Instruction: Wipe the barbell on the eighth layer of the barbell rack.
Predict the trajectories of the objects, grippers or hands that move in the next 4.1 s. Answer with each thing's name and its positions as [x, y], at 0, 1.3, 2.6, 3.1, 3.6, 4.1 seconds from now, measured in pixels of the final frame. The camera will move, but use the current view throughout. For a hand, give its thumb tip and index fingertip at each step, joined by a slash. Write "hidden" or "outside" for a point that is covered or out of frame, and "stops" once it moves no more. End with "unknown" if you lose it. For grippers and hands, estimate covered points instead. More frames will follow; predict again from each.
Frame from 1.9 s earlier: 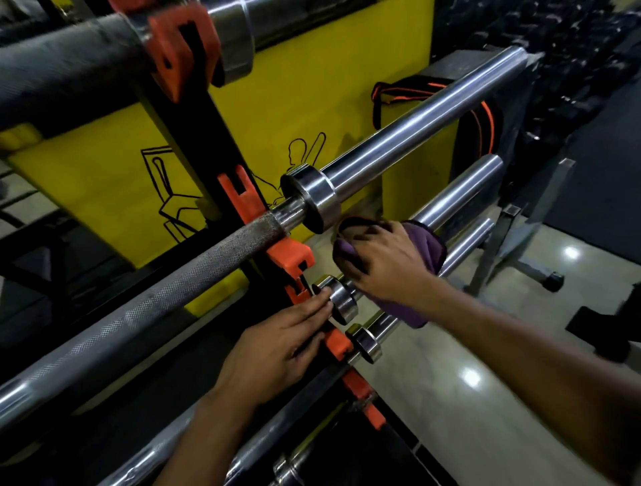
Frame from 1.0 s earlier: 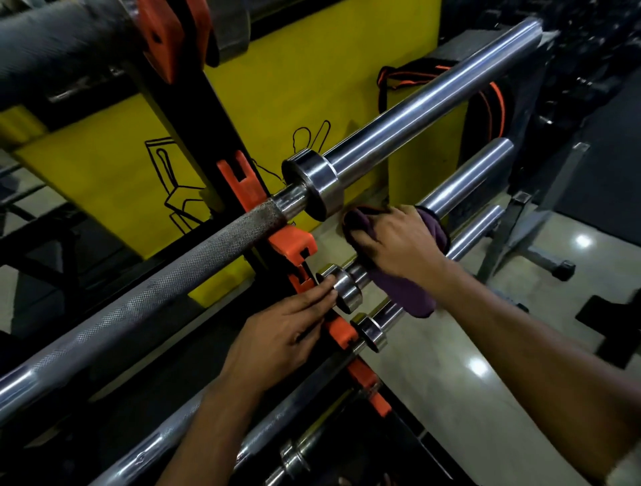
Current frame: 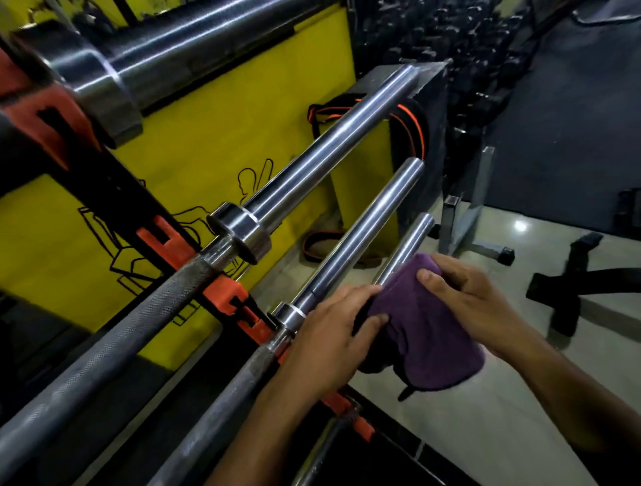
purple cleaning cloth: [423, 326] [425, 311] [445, 310] [403, 185] [370, 210] [372, 208]
left hand: [387, 313]/[387, 282] [462, 347]/[470, 319] [389, 291]/[382, 228] [351, 277]/[357, 233] [353, 271]/[355, 227] [348, 262]/[349, 223]
right hand: [421, 270]/[406, 274] [448, 319]/[429, 306] [475, 301]/[459, 294] [454, 164]/[419, 173] [404, 180]/[380, 186] [376, 191]/[360, 208]

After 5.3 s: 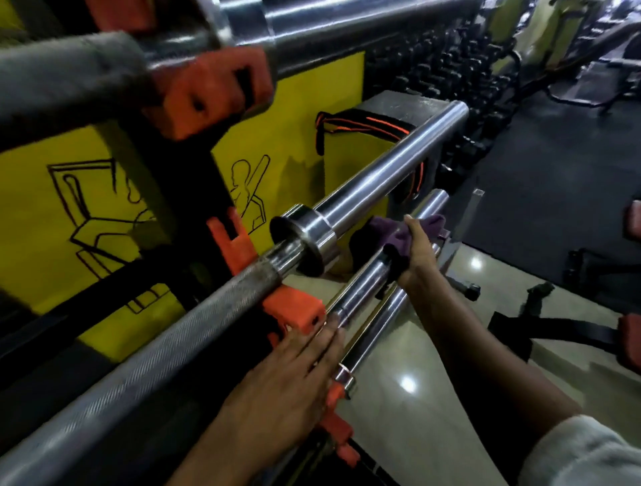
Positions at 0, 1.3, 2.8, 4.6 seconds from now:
purple cleaning cloth: [393, 240] [349, 313] [330, 346] [304, 387]
left hand: [330, 385]/[333, 338] [262, 433]/[291, 383] [267, 426]/[268, 379] [263, 429]/[269, 375]
right hand: [400, 219]/[392, 225] [332, 296]/[326, 304] [327, 376]/[321, 320] [313, 407]/[289, 358]

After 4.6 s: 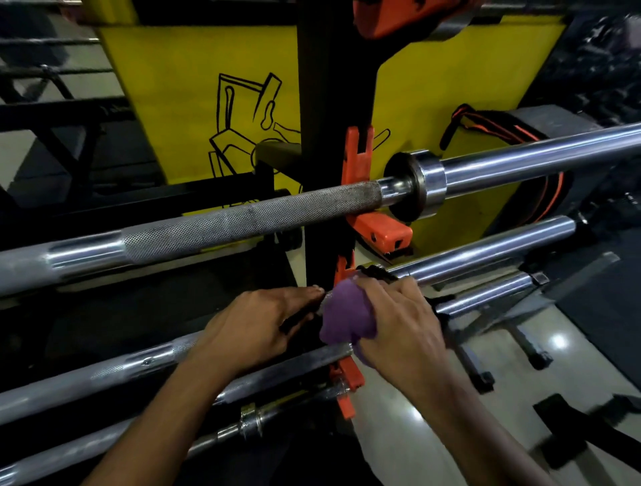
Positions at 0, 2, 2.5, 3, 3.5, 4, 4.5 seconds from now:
purple cleaning cloth: [351, 311] [245, 341] [252, 337] [198, 348] [244, 321] [222, 414] [298, 312]
left hand: [308, 319]/[327, 288] [86, 394]/[128, 360] [85, 392]/[129, 362] [74, 400]/[118, 367] [82, 397]/[121, 366] [80, 405]/[119, 369] [53, 413]/[99, 380]
right hand: [349, 330]/[349, 282] [204, 351]/[248, 303] [239, 338]/[274, 303] [178, 365]/[211, 315] [217, 326]/[259, 298] [227, 401]/[233, 390] [331, 294]/[323, 291]

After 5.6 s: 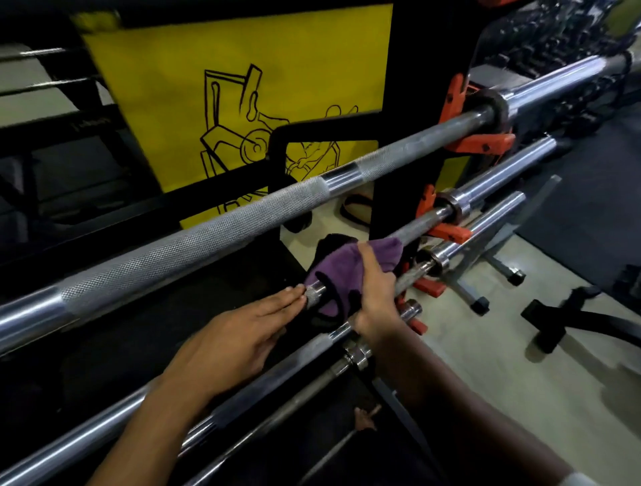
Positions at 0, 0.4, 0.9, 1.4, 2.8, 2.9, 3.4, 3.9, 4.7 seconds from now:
purple cleaning cloth: [349, 271] [377, 288] [322, 303] [320, 292] [354, 312] [349, 313] [306, 318] [175, 403] [268, 336]
left hand: [279, 331]/[305, 296] [283, 330]/[294, 294] [276, 347]/[268, 301] [272, 354]/[266, 300] [243, 338]/[200, 319] [247, 338]/[205, 318] [12, 454]/outside outside outside
right hand: [357, 243]/[355, 255] [370, 255]/[370, 267] [343, 319]/[306, 278] [336, 294]/[315, 279] [354, 299]/[326, 305] [347, 299]/[323, 305] [339, 348]/[277, 306] [206, 397]/[118, 381] [252, 364]/[226, 313]

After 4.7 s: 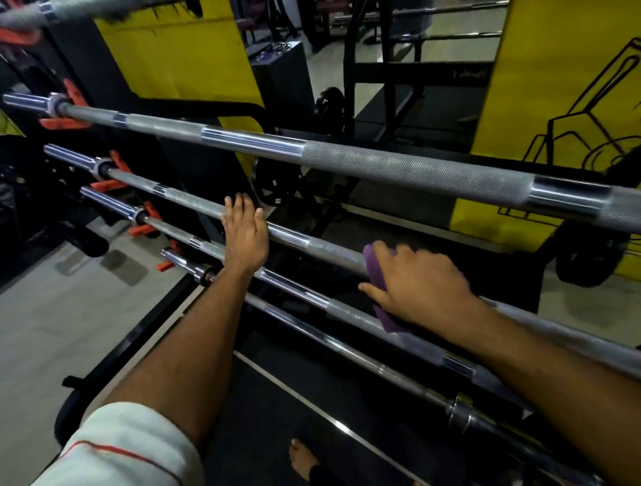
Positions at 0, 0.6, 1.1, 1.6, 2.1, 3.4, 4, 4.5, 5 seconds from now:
purple cleaning cloth: [385, 283] [385, 281] [306, 250] [269, 238] [272, 241] [206, 211] [153, 276] [190, 296] [392, 282]
left hand: [256, 210]/[244, 196] [256, 211]/[242, 199] [258, 210]/[243, 197] [206, 205]/[198, 186] [205, 210]/[202, 190] [193, 209]/[210, 190] [173, 253]/[182, 251] [222, 257]/[246, 251] [243, 241]/[259, 235]
right hand: [357, 284]/[378, 242] [374, 296]/[380, 240] [298, 259]/[308, 220] [255, 236]/[271, 205] [257, 231]/[277, 209] [198, 215]/[214, 198] [165, 267]/[188, 269] [219, 290]/[235, 281] [428, 312]/[420, 281]

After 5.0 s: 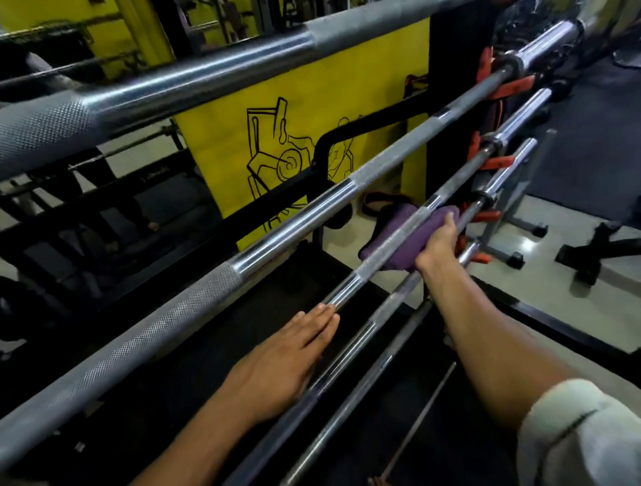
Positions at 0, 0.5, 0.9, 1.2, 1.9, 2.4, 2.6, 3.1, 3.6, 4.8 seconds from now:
purple cleaning cloth: [406, 236] [366, 278] [405, 235] [379, 262] [377, 263] [357, 310] [332, 300] [324, 311] [305, 340] [250, 380]
left hand: [315, 356]/[337, 315] [301, 351]/[331, 305] [310, 337]/[330, 300] [318, 332]/[326, 293] [317, 334]/[325, 294] [228, 420]/[246, 370] [206, 451]/[228, 393] [203, 450]/[217, 398] [207, 442]/[216, 397] outside
right hand: [450, 210]/[418, 215] [392, 251]/[372, 257] [434, 202]/[420, 211] [406, 235]/[386, 241] [400, 238]/[380, 245] [388, 267]/[362, 280] [378, 271]/[350, 281] [364, 276]/[340, 285] [331, 298]/[312, 308] [216, 415]/[231, 377]

